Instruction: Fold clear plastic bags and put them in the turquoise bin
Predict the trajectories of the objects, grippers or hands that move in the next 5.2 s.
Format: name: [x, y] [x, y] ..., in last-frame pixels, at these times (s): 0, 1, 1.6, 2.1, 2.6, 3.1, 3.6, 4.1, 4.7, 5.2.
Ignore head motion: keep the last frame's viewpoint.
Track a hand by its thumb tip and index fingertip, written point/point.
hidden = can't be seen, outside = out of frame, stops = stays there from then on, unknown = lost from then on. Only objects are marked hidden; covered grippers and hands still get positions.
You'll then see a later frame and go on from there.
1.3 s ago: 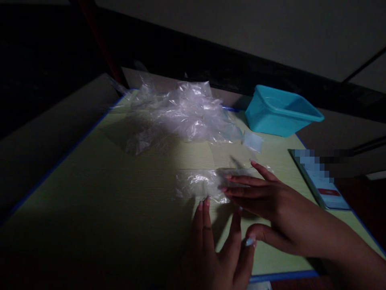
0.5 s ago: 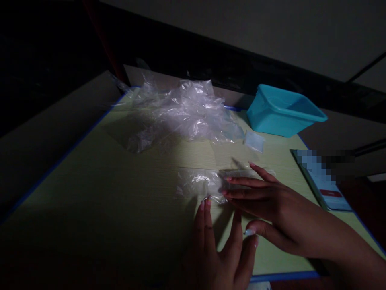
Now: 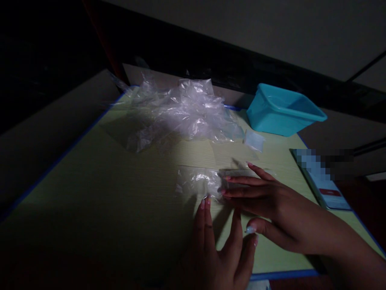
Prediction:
left hand: [238, 259]/[246, 232] [243, 280]/[244, 229] [241, 270]/[243, 229] [246, 279]/[243, 229] [242, 272]/[244, 230] [268, 277]/[260, 248] [198, 156]/[196, 157] [195, 157]/[184, 162] [198, 149]/[186, 163] [201, 146]/[199, 151]
right hand: [244, 228]/[222, 201] [247, 229]/[225, 195] [247, 228]/[222, 201] [246, 225]/[221, 200] [243, 219]/[221, 201] [244, 217]/[226, 209] [246, 211]/[227, 212] [246, 209]/[226, 211] [248, 210]/[230, 215] [247, 212]/[229, 215]

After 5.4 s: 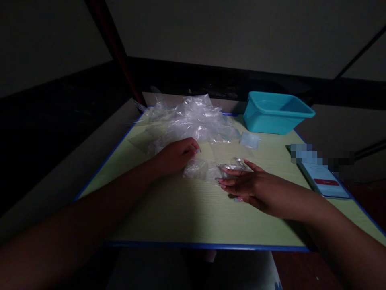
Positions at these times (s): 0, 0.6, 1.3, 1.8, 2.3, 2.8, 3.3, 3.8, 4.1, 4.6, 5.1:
left hand: [197, 152]/[199, 153] [193, 154]/[196, 153] [207, 175]/[219, 162] unknown
right hand: [241, 198]/[227, 201] [242, 199]/[226, 200] [240, 199]/[224, 198] [237, 204]/[223, 201] [234, 208]/[221, 207] [234, 210]/[213, 197] [241, 162]/[231, 155] [248, 154]/[242, 169] [248, 148]/[254, 163] [246, 158]/[247, 155] [244, 156]/[247, 156]

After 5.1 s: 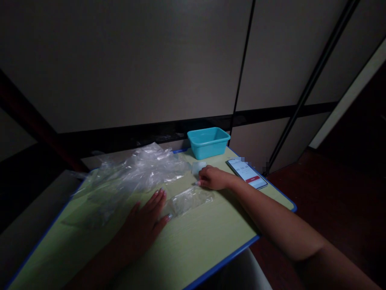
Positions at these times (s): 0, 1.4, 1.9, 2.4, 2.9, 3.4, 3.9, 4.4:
right hand: [198, 185]/[202, 184] [196, 187]/[200, 187] [196, 186]/[200, 186] [197, 186]/[202, 186] [198, 186]/[202, 186] [198, 186]/[203, 186] [194, 178]/[193, 174] [172, 237]/[164, 204]

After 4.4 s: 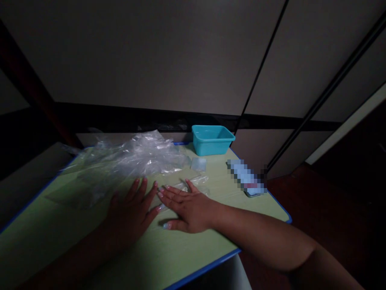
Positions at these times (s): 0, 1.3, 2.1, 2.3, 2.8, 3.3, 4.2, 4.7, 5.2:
clear plastic bag: [168, 196] [167, 197] [166, 198] [167, 198] [169, 199] [173, 200] [175, 199] [175, 198] [171, 200]
right hand: [163, 230]/[159, 195] [179, 218]/[183, 187] [167, 221]/[165, 187] [166, 222]/[166, 190] [179, 205]/[186, 180] [205, 180]/[197, 178] [211, 176]/[206, 177] [212, 176]/[207, 176] [190, 186]/[187, 173]

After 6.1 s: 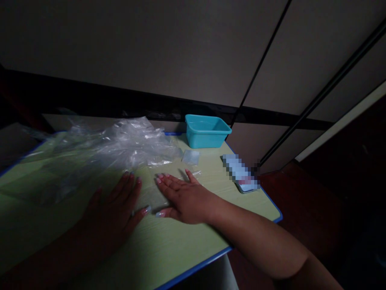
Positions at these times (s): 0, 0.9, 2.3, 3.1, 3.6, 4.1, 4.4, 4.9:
clear plastic bag: [154, 195] [158, 196] [162, 197] [163, 194] [166, 193] stops
left hand: [140, 208]/[139, 186] [142, 207]/[142, 184] [147, 208]/[154, 184] [146, 213]/[162, 188] [146, 229]/[165, 206] [148, 229]/[163, 205] [150, 230]/[164, 206] [154, 228]/[166, 205]
right hand: [157, 217]/[156, 181] [177, 200]/[189, 172] [183, 179]/[185, 159] [191, 170]/[198, 171] [186, 186]/[196, 185] [187, 189]/[192, 183] [189, 190]/[185, 181] [193, 188]/[188, 180]

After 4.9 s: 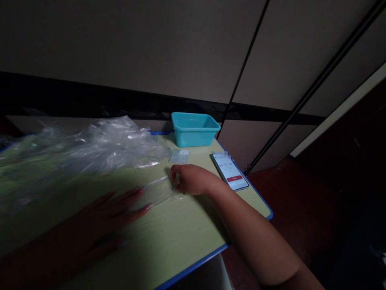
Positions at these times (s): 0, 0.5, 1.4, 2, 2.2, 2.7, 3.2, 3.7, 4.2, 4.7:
clear plastic bag: [147, 195] [148, 194] [140, 201] [131, 208] [131, 209] [134, 207] [138, 201] [132, 206] stops
left hand: [129, 238]/[146, 211] [125, 240]/[144, 212] [109, 211]/[128, 186] [105, 193]/[101, 202] [108, 200]/[90, 204] [115, 209]/[107, 214] [118, 217]/[127, 208] [106, 204]/[118, 195] [102, 197]/[103, 205] [101, 188]/[98, 199]
right hand: [177, 190]/[173, 182] [182, 180]/[179, 174] [179, 178]/[184, 178] [178, 179]/[181, 180] [176, 176]/[181, 177] [183, 167]/[182, 168] [171, 175]/[176, 172] [172, 175]/[177, 172] [173, 174]/[179, 173] [174, 176]/[179, 174]

